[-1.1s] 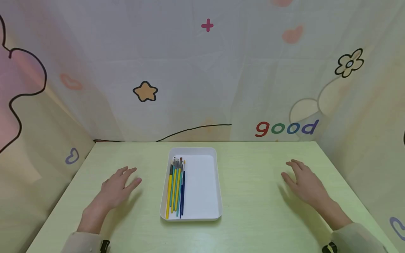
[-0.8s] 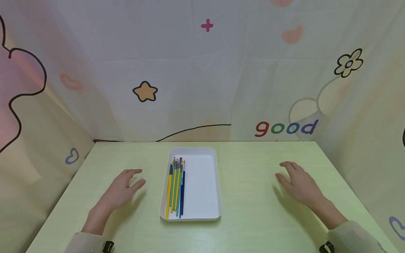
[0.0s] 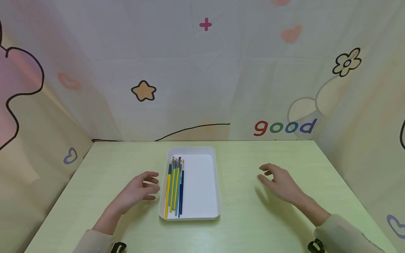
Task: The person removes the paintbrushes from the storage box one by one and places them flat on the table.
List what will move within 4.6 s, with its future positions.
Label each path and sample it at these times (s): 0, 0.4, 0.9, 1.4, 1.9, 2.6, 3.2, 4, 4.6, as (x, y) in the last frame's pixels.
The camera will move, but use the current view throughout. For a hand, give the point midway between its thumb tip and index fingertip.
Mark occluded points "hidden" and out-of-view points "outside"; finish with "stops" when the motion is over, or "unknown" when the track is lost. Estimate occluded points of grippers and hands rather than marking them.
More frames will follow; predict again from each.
right hand: (257, 169) (252, 169) (244, 170) (232, 168) (216, 171) (200, 175) (190, 177) (182, 175) (176, 176)

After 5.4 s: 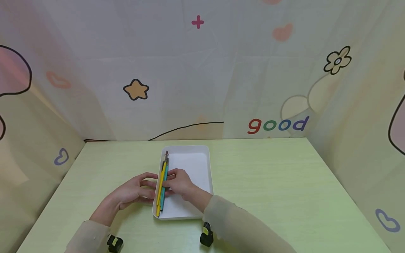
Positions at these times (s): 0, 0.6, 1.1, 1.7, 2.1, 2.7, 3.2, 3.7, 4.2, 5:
green paintbrush: (165, 184) (169, 183) (172, 183) (181, 180) (189, 179) (203, 174) (214, 174) (218, 179) (217, 180) (217, 182)
right hand: (169, 176) (172, 175) (175, 174) (183, 171) (190, 170) (204, 165) (214, 166) (218, 171) (217, 174) (216, 176)

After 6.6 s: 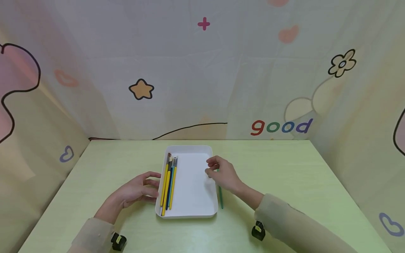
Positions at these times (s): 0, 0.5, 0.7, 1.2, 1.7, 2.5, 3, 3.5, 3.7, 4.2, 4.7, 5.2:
thick yellow paintbrush with white bristles: (167, 186) (167, 186) (167, 186) (167, 186) (167, 186) (167, 185) (166, 185) (165, 184) (166, 184) (171, 184) (178, 182) (186, 180)
right hand: (209, 164) (194, 171) (190, 175) (183, 176) (178, 175) (175, 174) (171, 177) (169, 179) (170, 178) (175, 177) (181, 174) (189, 171)

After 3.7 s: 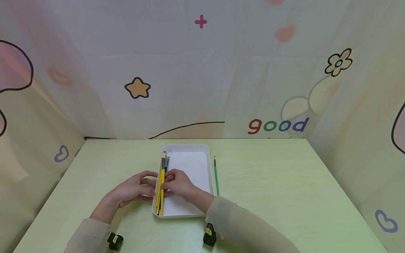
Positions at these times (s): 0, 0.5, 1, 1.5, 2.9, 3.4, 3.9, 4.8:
thick yellow paintbrush with white bristles: (163, 183) (169, 184) (175, 182) (183, 179) (215, 176) (223, 177) (227, 178) (227, 180)
right hand: (167, 178) (172, 177) (178, 173) (186, 170) (215, 166) (223, 168) (226, 170) (226, 172)

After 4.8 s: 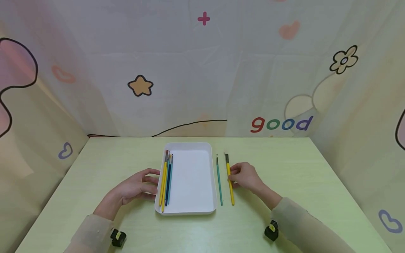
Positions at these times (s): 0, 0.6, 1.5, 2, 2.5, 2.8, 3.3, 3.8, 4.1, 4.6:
right hand: (229, 171) (230, 170) (221, 159) (208, 161) (193, 170) (187, 171) (180, 171) (176, 171) (173, 173) (170, 174)

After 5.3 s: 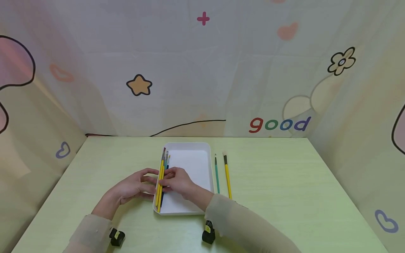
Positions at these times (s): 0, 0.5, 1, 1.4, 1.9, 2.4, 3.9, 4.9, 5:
yellow paintbrush with brown bristles: (161, 179) (163, 182) (169, 181) (173, 180) (180, 178) (188, 176) (219, 177) (238, 176) (238, 176)
right hand: (166, 174) (168, 174) (173, 172) (176, 170) (182, 167) (190, 164) (218, 166) (236, 166) (236, 166)

